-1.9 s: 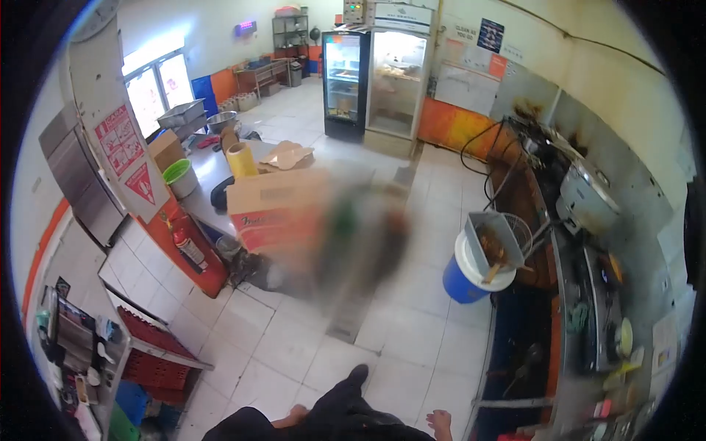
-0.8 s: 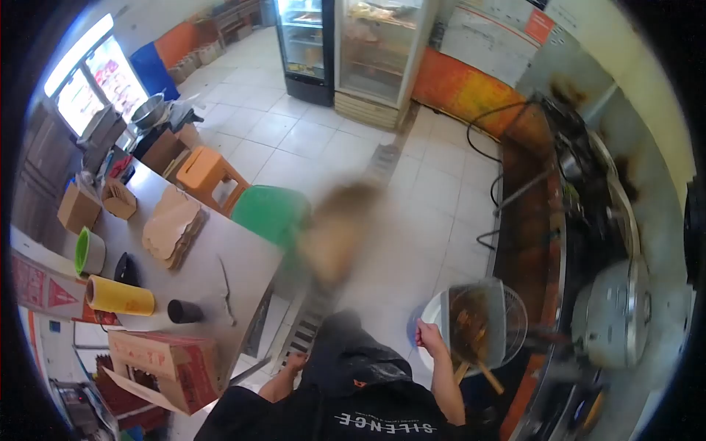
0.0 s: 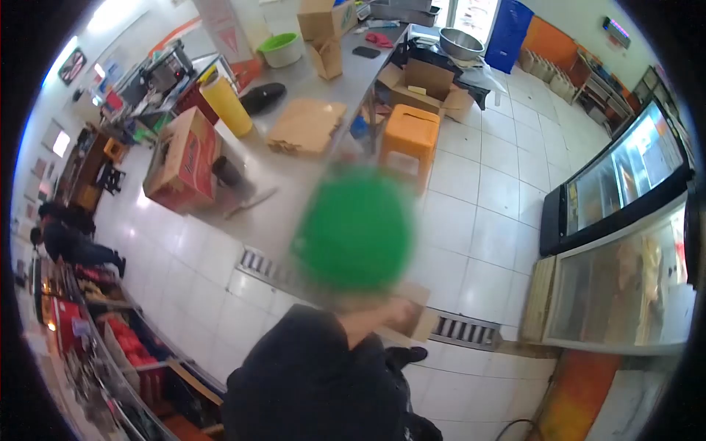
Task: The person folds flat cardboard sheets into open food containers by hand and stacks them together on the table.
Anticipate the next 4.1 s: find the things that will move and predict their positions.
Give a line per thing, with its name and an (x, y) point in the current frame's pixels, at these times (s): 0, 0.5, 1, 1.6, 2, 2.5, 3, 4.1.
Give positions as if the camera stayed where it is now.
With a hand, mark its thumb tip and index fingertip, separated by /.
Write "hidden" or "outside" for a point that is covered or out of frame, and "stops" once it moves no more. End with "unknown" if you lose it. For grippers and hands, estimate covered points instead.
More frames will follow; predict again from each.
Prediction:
dark mug with handle: (228, 172) (228, 172) (228, 172) (228, 172) (228, 172) (228, 172) (228, 172) (217, 158)
left hand: (401, 318)/(406, 315) (430, 357)/(425, 359) (469, 266)/(463, 263) (468, 251)/(470, 256) (448, 173)/(441, 178) (444, 147)/(450, 161) (417, 106)/(416, 112) (227, 126)/(222, 137)
right hand: (428, 413)/(426, 416) (556, 361)/(549, 367) (534, 290)/(534, 299) (511, 164)/(513, 169) (459, 115)/(466, 121) (438, 104)/(437, 108) (429, 71)/(433, 74) (348, 73)/(349, 71)

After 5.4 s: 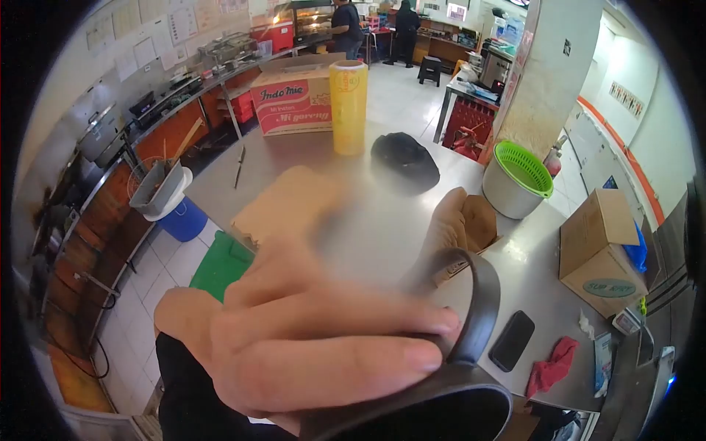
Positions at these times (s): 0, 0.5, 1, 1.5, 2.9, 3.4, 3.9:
dark mug with handle: (408, 397) (417, 387) (403, 362) (407, 351) (402, 342) (398, 333) (392, 326)
left hand: (402, 381)/(414, 345) (437, 404)/(465, 386) (390, 355)/(394, 329) (376, 326)/(373, 295) (360, 342)/(355, 313) (348, 346)/(339, 316) (347, 346)/(338, 317)

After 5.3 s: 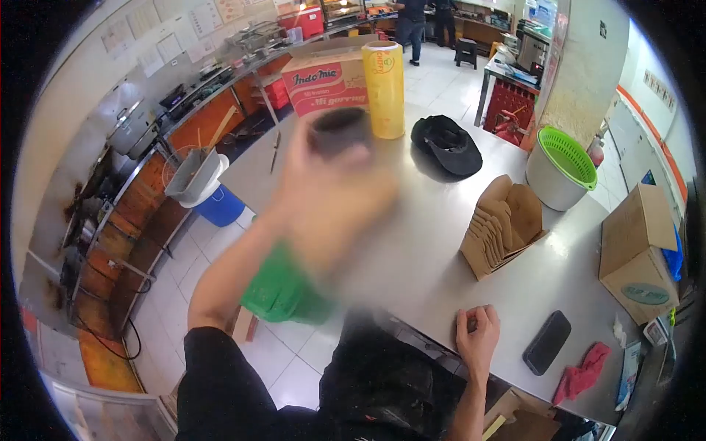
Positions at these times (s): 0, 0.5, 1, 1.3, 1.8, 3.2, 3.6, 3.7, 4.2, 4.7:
dark mug with handle: (341, 137) (302, 143) stops
brown die-cut cardboard sheet: (342, 218) (342, 218) (342, 218) (342, 218) (342, 218) (342, 218) (342, 218) (342, 218) (332, 199) (288, 161)
left hand: (364, 156)/(335, 116) (318, 136)/(305, 132) (291, 238)/(260, 232) (352, 373)/(333, 352) (372, 347)/(356, 335) unknown
right hand: (464, 314)/(470, 319) (477, 310)/(479, 316) (489, 316)/(494, 310) (531, 340)/(553, 338) (570, 362)/(572, 358) unknown

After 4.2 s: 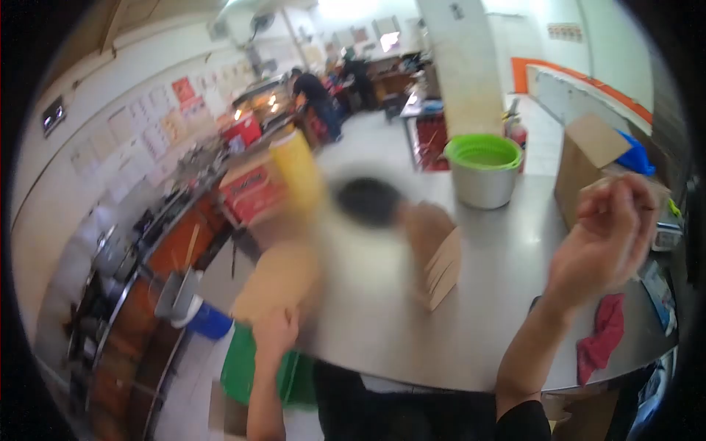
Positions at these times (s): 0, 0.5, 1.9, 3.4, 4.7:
brown die-cut cardboard sheet: (276, 284) (218, 259) (282, 288) (258, 260) (377, 255)
left hand: (297, 313)/(285, 313) (211, 304)/(217, 299) (303, 337)/(294, 312) (209, 284)/(212, 284) (213, 343)/(272, 305)
right hand: (629, 192)/(627, 172) (472, 203)/(468, 178) (343, 310)/(340, 303) (343, 312)/(339, 304) (292, 345)/(331, 235)

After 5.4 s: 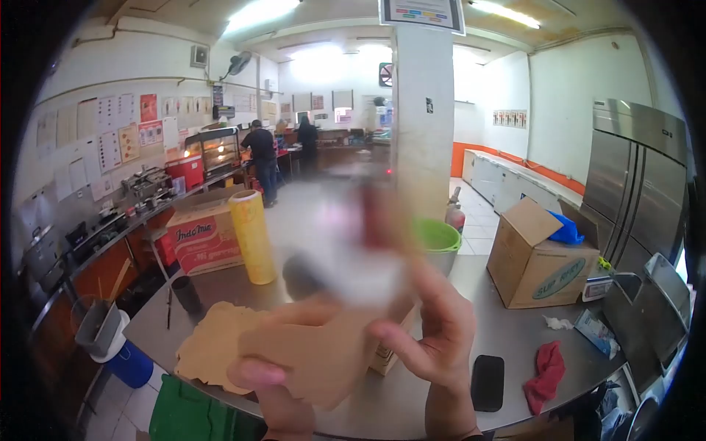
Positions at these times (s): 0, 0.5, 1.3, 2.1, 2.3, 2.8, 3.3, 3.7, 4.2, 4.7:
brown die-cut cardboard sheet: (336, 336) (353, 310) (347, 326) (331, 268) (335, 248) (351, 252) (359, 240) (396, 263) (359, 294) (334, 306)
left hand: (276, 375)/(336, 323) (269, 321)/(322, 284) (349, 341)/(333, 291) (342, 311)/(330, 270) (341, 305)/(319, 281) (366, 331)/(362, 295) (387, 326)/(385, 293) (378, 349)/(395, 324) (343, 325)/(343, 297) (334, 338)/(329, 296)
right hand: (372, 326)/(402, 249) (367, 325)/(388, 259) (408, 301)/(403, 266) (349, 339)/(365, 333) (362, 314)/(377, 319) (364, 320)/(413, 281) (382, 302)/(417, 283) (400, 303)/(435, 233) (404, 301)/(398, 279) (372, 322)/(368, 330)

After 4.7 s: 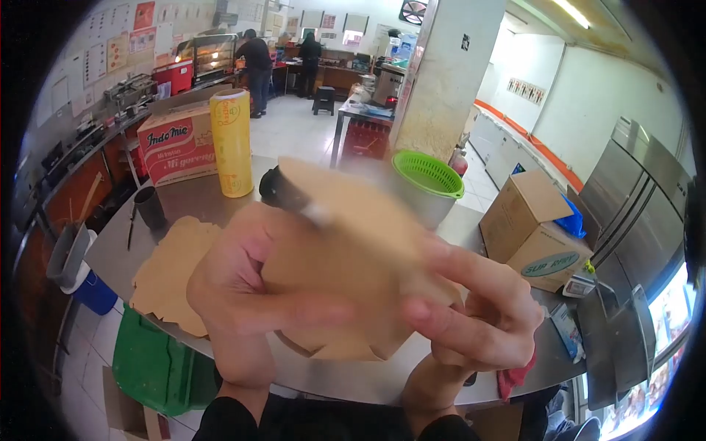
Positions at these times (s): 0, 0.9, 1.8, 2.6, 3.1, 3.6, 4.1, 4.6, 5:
brown die-cut cardboard sheet: (347, 265) (335, 248) (324, 232) hidden hidden hidden (403, 225) (351, 214) (431, 232)
left hand: (336, 314)/(333, 240) (380, 325)/(377, 202) (385, 381)/(330, 243) (477, 365)/(538, 300) (449, 321)/(523, 266) (501, 314)/(512, 248) (366, 303)/(326, 183) (281, 406)/(271, 280) (401, 355)/(361, 329)
right hand: (423, 311)/(411, 323) (392, 292)/(420, 261) (436, 297)/(450, 280) (487, 399)/(489, 344) (465, 358)/(486, 307) (477, 283)/(493, 254) (460, 278)/(470, 247) (432, 331)/(441, 314) (453, 299)/(520, 199)

